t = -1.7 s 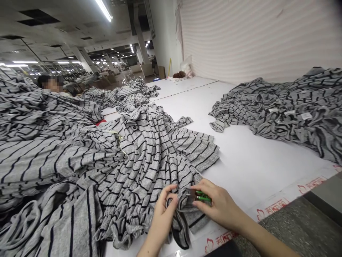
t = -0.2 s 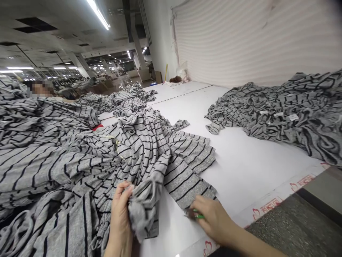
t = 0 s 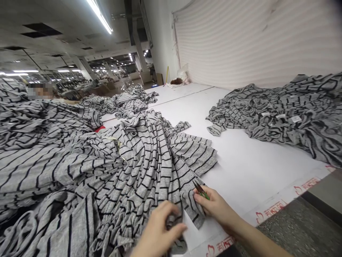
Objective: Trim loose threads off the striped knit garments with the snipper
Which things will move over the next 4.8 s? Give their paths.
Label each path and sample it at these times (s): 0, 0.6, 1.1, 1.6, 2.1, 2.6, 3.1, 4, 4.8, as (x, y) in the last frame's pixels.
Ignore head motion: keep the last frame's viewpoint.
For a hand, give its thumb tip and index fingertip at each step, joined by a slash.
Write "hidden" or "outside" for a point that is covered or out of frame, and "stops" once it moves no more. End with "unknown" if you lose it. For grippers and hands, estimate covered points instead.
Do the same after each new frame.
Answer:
green thread snipper: (202, 191) (202, 207) (198, 200) (199, 207) (199, 203) (197, 199) (204, 207) (202, 200) (198, 199)
grey striped knit garment: (163, 178) (168, 183) (168, 185) (168, 184) (169, 183) (169, 182) (160, 186) (171, 180) (170, 178)
left hand: (171, 216)/(168, 212) (173, 219)/(179, 223) (175, 210)/(175, 210) (173, 202)/(173, 195) (174, 201)/(173, 193) (175, 200)/(174, 192) (155, 188)/(150, 187) (175, 214)/(180, 213) (175, 193)/(177, 189)
right hand: (194, 194)/(194, 198) (198, 209)/(192, 206) (199, 203)/(192, 202) (191, 206)/(185, 203) (193, 205)/(187, 201) (191, 201)/(186, 199) (194, 213)/(193, 210) (200, 201)/(193, 197) (194, 202)/(189, 196)

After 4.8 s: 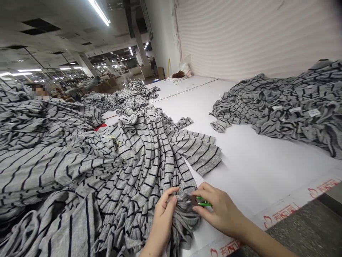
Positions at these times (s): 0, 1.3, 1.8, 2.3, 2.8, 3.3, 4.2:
green thread snipper: (201, 201) hidden hidden hidden (214, 161) (197, 154) (196, 173)
grey striped knit garment: (171, 178) (173, 150) (173, 141) (183, 163) (187, 173) (183, 158) (174, 163)
left hand: (176, 195)/(179, 189) (174, 169)/(177, 172) unknown
right hand: (197, 204)/(191, 198) (190, 146)/(187, 144) (184, 126)/(184, 124) (207, 153)/(206, 157) (208, 161)/(206, 163) (188, 153)/(190, 155) (188, 172)/(190, 171)

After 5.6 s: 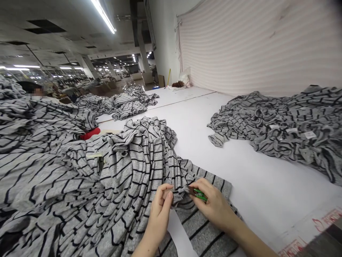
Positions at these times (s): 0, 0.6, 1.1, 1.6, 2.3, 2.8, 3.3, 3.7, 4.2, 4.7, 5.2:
green thread snipper: (199, 194) (196, 198) (199, 200) outside (230, 214) (225, 234) (218, 217) (216, 221) (215, 220) (226, 239) (228, 210)
grey striped knit garment: (174, 180) (172, 182) (175, 184) (174, 188) (191, 200) (192, 198) (187, 196) (184, 196) (184, 196) (171, 195) (192, 190)
left hand: (170, 192)/(172, 188) (172, 190)/(172, 185) (176, 194)/(175, 189) (168, 193)/(165, 195) (187, 222)/(193, 221) (187, 224)/(195, 232) (189, 212)/(191, 208) (186, 206)/(186, 200) (190, 206)/(190, 198) (167, 188)/(166, 188) (213, 229)/(205, 216)
right hand: (195, 195)/(190, 191) (191, 199)/(184, 192) (194, 203)/(187, 197) outside/(208, 249) (221, 210)/(216, 204) (216, 232)/(208, 223) (213, 217)/(207, 214) (210, 223)/(201, 214) (208, 221)/(200, 216) (231, 237)/(217, 225) (217, 205)/(214, 209)

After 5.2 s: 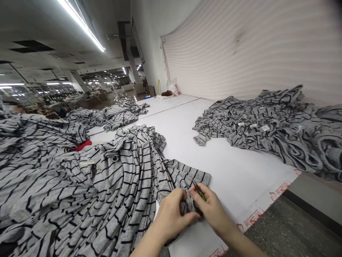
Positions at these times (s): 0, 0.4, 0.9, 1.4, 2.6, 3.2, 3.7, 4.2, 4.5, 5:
green thread snipper: (200, 192) (196, 196) (202, 200) (197, 207) (204, 208) (198, 201) (199, 189) (203, 185) (210, 186) (185, 200)
grey striped knit garment: (174, 182) (172, 185) (175, 190) (174, 189) (143, 186) (160, 186) (171, 186) (174, 184) (182, 194) (176, 188)
left hand: (192, 212)/(186, 202) (187, 209)/(186, 202) (173, 212)/(177, 215) (175, 210)/(177, 212) (115, 197)/(110, 196) (126, 195)/(131, 187) (159, 190)/(163, 183) (166, 197)/(167, 194) (186, 232)/(187, 231) (167, 201)/(166, 198)
right hand: (191, 189)/(191, 194) (186, 191)/(185, 192) (198, 201)/(195, 199) (197, 206)/(189, 202) (205, 213)/(194, 206) (201, 202)/(192, 197) (201, 190)/(193, 188) (199, 186)/(197, 186) (202, 185)/(200, 186) (179, 203)/(177, 203)

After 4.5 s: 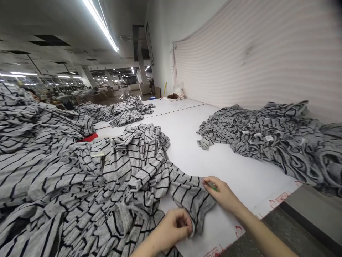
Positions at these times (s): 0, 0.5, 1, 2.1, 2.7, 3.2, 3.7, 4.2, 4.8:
green thread snipper: (212, 186) (187, 197) (210, 181) (191, 203) (191, 198) (188, 197) (194, 213) (202, 196) (197, 197)
grey striped knit garment: (184, 191) (180, 185) (175, 174) (175, 183) (174, 184) (172, 185) (175, 183) (182, 184) (183, 184)
left hand: (187, 227)/(188, 226) (171, 196)/(169, 193) (143, 183)/(134, 176) (166, 204)/(169, 209) (167, 190)/(168, 187) (170, 190)/(169, 187) (164, 181)/(166, 182) (186, 206)/(186, 206) (180, 200)/(182, 197)
right hand: (205, 184)/(202, 186) (181, 199)/(180, 199) (203, 177)/(202, 177) (185, 202)/(181, 197) (185, 198)/(180, 193) (183, 197)/(178, 196) (195, 215)/(191, 211) (195, 195)/(195, 197) (193, 196)/(189, 197)

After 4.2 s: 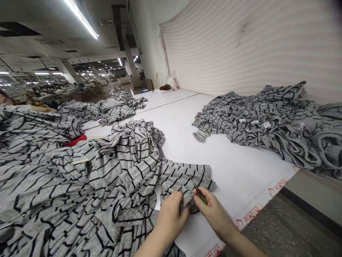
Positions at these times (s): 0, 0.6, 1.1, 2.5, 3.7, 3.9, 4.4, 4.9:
green thread snipper: (201, 196) (195, 198) (204, 202) (200, 203) (208, 187) (206, 195) (203, 195) (207, 207)
grey striped knit garment: (179, 184) (180, 184) (180, 188) (180, 187) (179, 183) (180, 182) (177, 177) (180, 187)
left hand: (184, 206)/(184, 206) (178, 202)/(180, 199) (173, 208)/(180, 215) (175, 191)/(175, 188) (183, 189)/(183, 190) (184, 195)/(182, 197) (187, 196)/(187, 195) (174, 210)/(181, 214)
right hand: (193, 195)/(193, 197) (190, 198)/(186, 199) (200, 203)/(194, 201) (194, 200)/(188, 200) (203, 184)/(201, 183) (203, 195)/(199, 193) (200, 195)/(193, 192) (199, 209)/(192, 203)

